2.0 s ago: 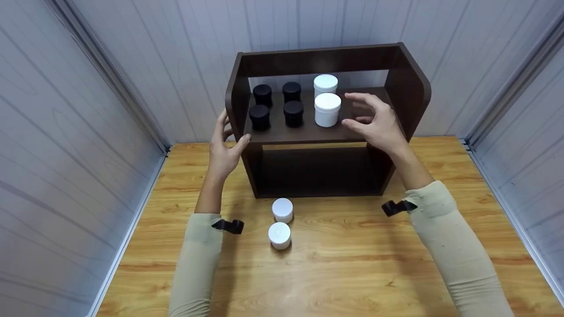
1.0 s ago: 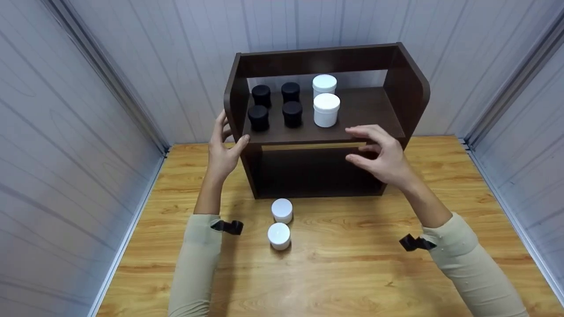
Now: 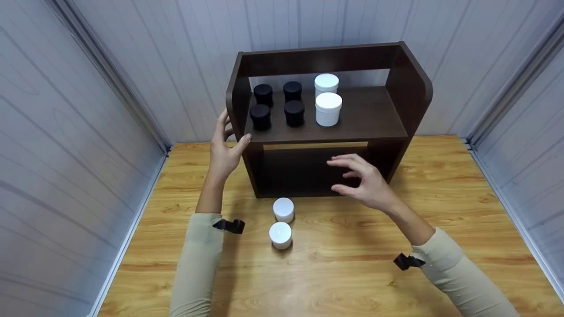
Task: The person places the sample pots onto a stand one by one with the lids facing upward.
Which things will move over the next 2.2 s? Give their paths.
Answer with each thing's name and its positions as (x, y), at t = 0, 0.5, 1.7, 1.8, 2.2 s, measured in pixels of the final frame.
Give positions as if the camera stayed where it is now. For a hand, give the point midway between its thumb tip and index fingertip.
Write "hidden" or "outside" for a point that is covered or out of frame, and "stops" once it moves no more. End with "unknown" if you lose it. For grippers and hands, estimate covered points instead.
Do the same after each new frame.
right hand: (327, 175) (312, 189) (286, 208) (285, 210) (283, 213)

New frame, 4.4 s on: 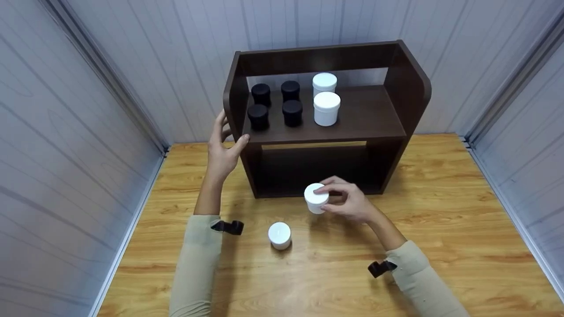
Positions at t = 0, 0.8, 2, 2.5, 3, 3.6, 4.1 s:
white sample pot: (316, 198) (346, 181) (373, 129) (371, 101) (370, 87) stops
right hand: (315, 200) (346, 184) (373, 131) (370, 101) (368, 84) (363, 83) (361, 85)

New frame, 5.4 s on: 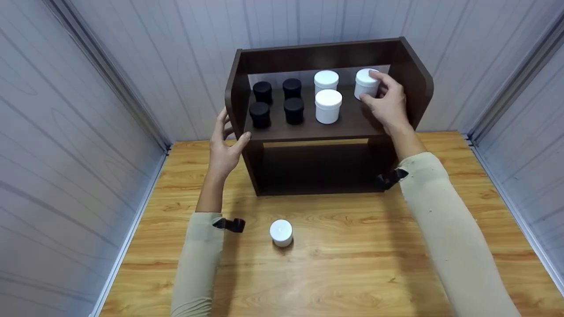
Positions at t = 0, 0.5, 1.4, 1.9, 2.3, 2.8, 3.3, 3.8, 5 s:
right hand: (362, 82) (366, 84) (374, 110) (368, 138) (354, 160) (326, 187) (305, 207) (294, 221) (279, 239)

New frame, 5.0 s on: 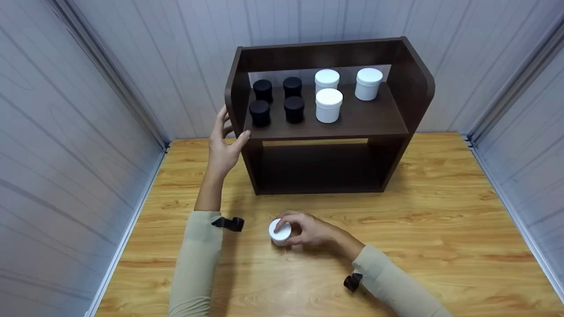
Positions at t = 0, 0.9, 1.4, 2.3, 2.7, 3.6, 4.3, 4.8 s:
white sample pot: (280, 232) (282, 227) (294, 223) (324, 206) (337, 196) (368, 150) (378, 107) (374, 99)
right hand: (277, 238) (278, 232) (291, 228) (320, 211) (334, 199) (366, 153) (374, 103) (368, 95)

